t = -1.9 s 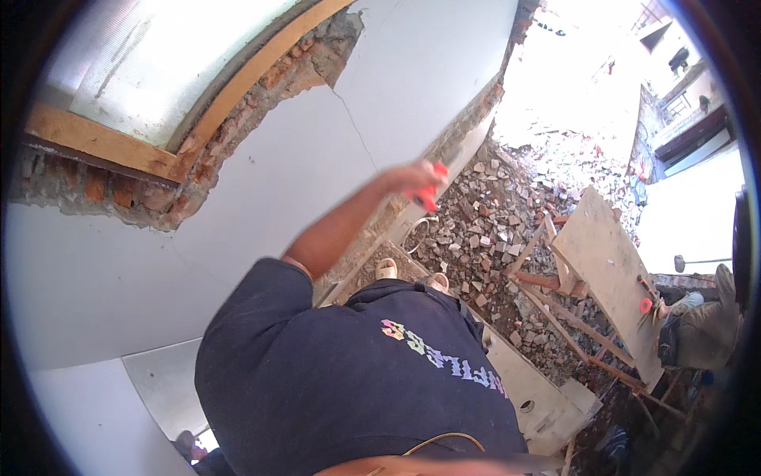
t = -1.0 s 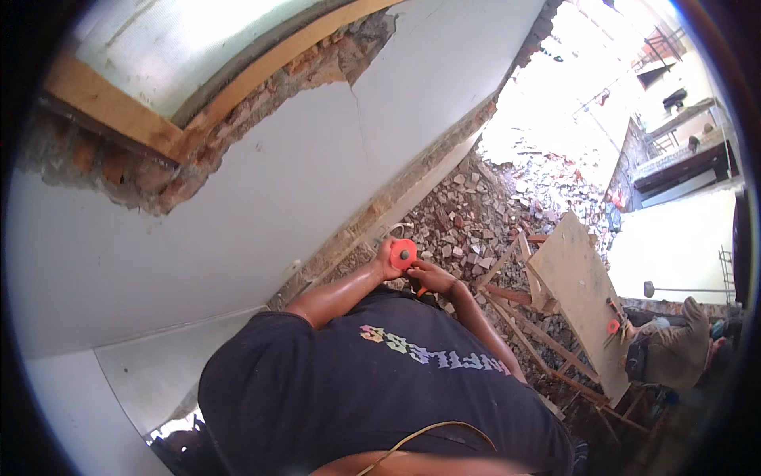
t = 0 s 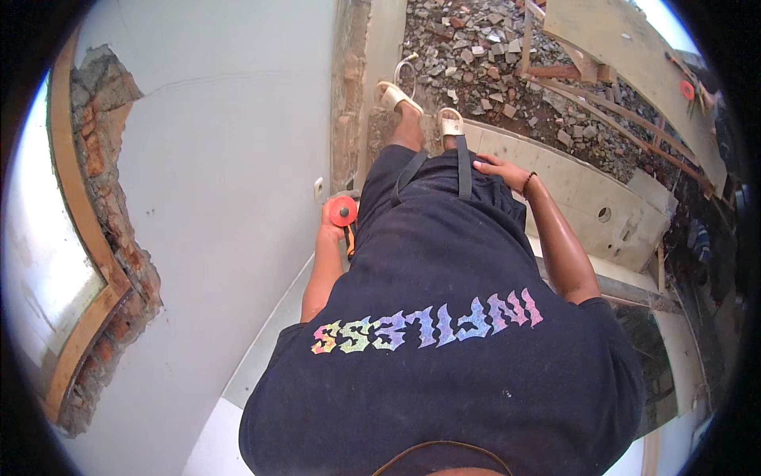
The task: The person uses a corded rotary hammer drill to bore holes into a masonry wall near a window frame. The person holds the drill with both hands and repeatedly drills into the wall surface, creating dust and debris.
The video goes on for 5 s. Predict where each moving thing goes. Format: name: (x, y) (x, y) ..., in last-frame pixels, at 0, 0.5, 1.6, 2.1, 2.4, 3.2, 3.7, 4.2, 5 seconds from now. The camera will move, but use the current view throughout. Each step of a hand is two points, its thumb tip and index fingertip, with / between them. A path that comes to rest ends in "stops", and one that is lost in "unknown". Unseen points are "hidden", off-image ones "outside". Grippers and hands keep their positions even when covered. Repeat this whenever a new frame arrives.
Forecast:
chisel with red hand guard: (342, 211) (335, 229) (363, 240) (369, 246) (355, 232) (336, 192) (329, 138) (341, 117) (325, 141)
club hammer with orange-black handle: (350, 238) (346, 253) (379, 264) (370, 260) (363, 257) (323, 212) (308, 158) (320, 133) (332, 120)
left hand: (334, 195)/(348, 198) (324, 217)/(334, 216) (352, 229)/(358, 228) (362, 230)/(368, 232) (346, 220)/(355, 221) (340, 176)/(341, 181) (336, 128)/(336, 134) (348, 103)/(349, 109) (332, 123)/(336, 131)
right hand: (475, 167)/(477, 160) (507, 165)/(499, 164) (534, 164)/(536, 166) (510, 107)/(513, 109) (542, 175)/(543, 178) (510, 174)/(509, 175) (474, 191)/(477, 190) (455, 236)/(455, 238) (416, 60)/(421, 64)

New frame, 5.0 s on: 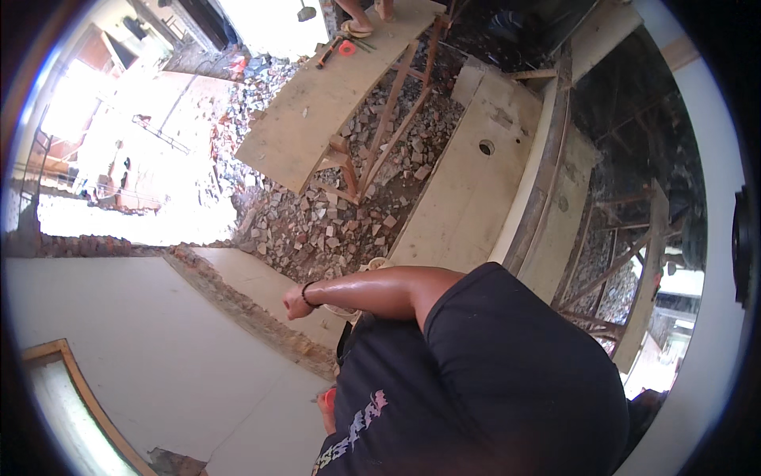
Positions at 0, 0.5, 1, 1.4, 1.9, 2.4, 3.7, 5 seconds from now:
chisel with red hand guard: (329, 399) (291, 380) (313, 368) (288, 326) (312, 275) (415, 395) hidden (296, 136)
club hammer with orange-black handle: (314, 387) (301, 381) (325, 382) (298, 340) (326, 202) (320, 131) stops
left hand: (318, 388)/(326, 388) (274, 369)/(279, 372) (292, 358)/(296, 357) (264, 321)/(275, 321) (298, 264)/(305, 258) (394, 360)/(393, 363) (379, 355)/(380, 359) (311, 129)/(303, 138)
right hand: (291, 315)/(296, 312) (324, 353)/(333, 348) (377, 297)/(367, 290) (283, 305)/(293, 320) (337, 222)/(337, 204) (323, 147)/(330, 141) (320, 144)/(325, 140) outside

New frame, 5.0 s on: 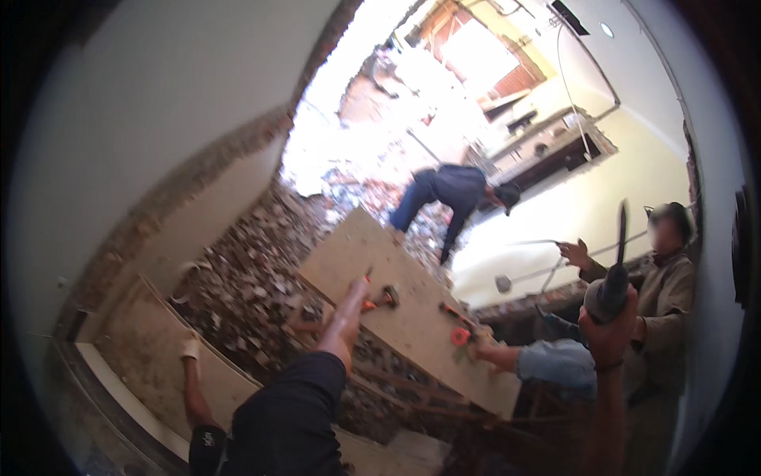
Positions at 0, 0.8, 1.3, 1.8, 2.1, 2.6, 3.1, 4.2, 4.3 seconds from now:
chisel with red hand guard: (366, 278) (325, 266) stops
teal corded rotary hammer drill: (610, 295) (706, 360) hidden hidden hidden (57, 295) (66, 204) hidden hidden
left hand: (371, 296)/(362, 285) (589, 358)/(609, 247) unknown

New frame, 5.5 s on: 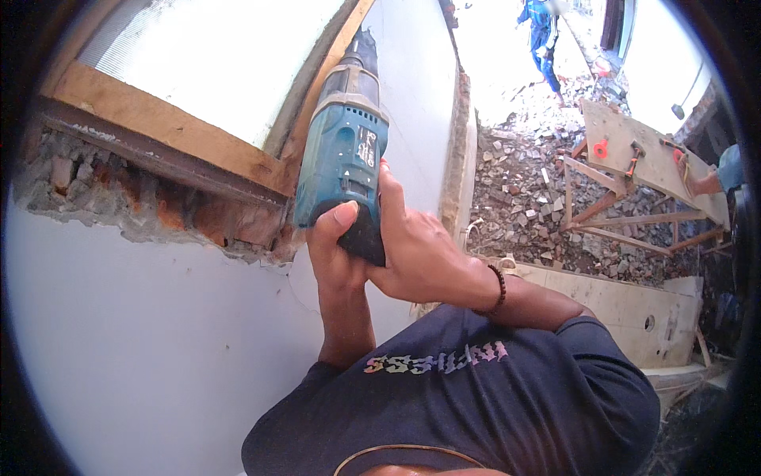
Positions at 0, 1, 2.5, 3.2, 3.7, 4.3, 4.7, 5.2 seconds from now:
teal corded rotary hammer drill: (350, 137) (498, 205) (453, 61) (506, 138) (517, 106) (487, 87) (469, 90) (450, 121)
left hand: (345, 201)/(355, 156) (467, 185)/(508, 193) (422, 62)/(464, 59) (454, 115)/(490, 114) (451, 81)/(477, 75) (428, 70)/(454, 68) (400, 76)/(446, 65) (386, 97)/(427, 84)
right hand: (375, 254)/(394, 162) (507, 287)/(510, 249) (475, 112)/(482, 66) (545, 219)/(539, 196) (585, 188)/(565, 138) (551, 157)/(537, 93) (536, 172)/(519, 91) (505, 209)/(488, 127)

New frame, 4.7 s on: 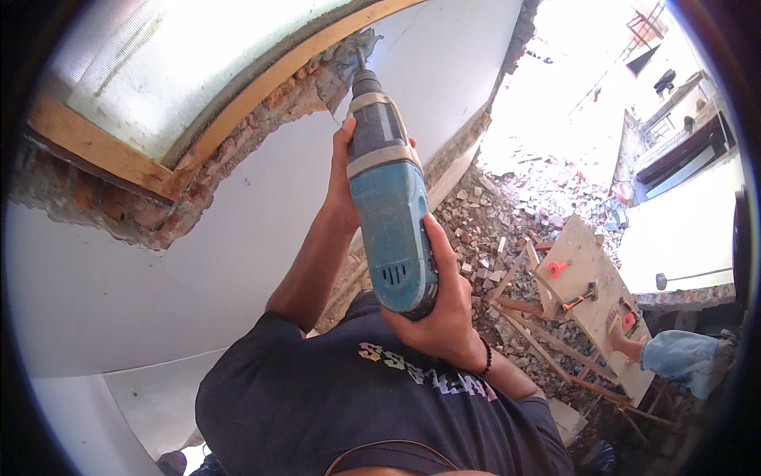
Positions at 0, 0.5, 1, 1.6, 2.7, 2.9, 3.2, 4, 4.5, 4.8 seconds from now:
teal corded rotary hammer drill: (386, 178) (355, 193) (339, 189) (297, 172) (294, 160) (341, 166) (390, 237) (379, 187) (342, 163) (373, 211)
left hand: (336, 119)/(397, 128) (321, 128)/(376, 133) (314, 127)/(371, 138) (281, 103)/(358, 129) (267, 107)/(352, 119) (321, 98)/(387, 113) (385, 186)/(415, 194) (356, 129)/(394, 140) (325, 110)/(376, 128) (361, 147)/(390, 154)
right hand: (388, 303)/(433, 217) (347, 307)/(380, 227) (319, 298)/(360, 232) (266, 289)/(300, 197) (276, 272)/(279, 174) (355, 283)/(339, 185) (375, 321)/(403, 281) (373, 273)/(398, 223) (327, 259)/(349, 195) (360, 295)/(392, 250)

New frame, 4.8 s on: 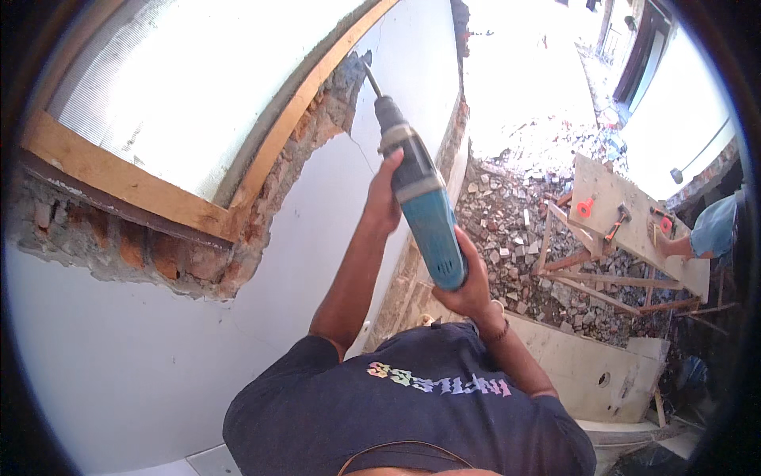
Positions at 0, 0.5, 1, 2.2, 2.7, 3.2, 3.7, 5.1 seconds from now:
teal corded rotary hammer drill: (422, 196) (427, 167) (402, 171) (390, 171) (418, 164) (443, 135) (394, 152) (443, 116)
left hand: (390, 146)/(414, 147) (379, 125)/(408, 125) (359, 131)/(399, 130) (374, 129)/(403, 135) (389, 122)/(411, 126) (407, 98)/(422, 106) (363, 111)/(395, 115) (410, 75)/(422, 82)
right hand: (438, 279)/(453, 221) (472, 269)/(472, 186) (439, 273)/(445, 194) (392, 261)/(414, 203) (445, 258)/(458, 191) (481, 227)/(487, 155) (409, 244)/(425, 179) (485, 196)/(483, 122)

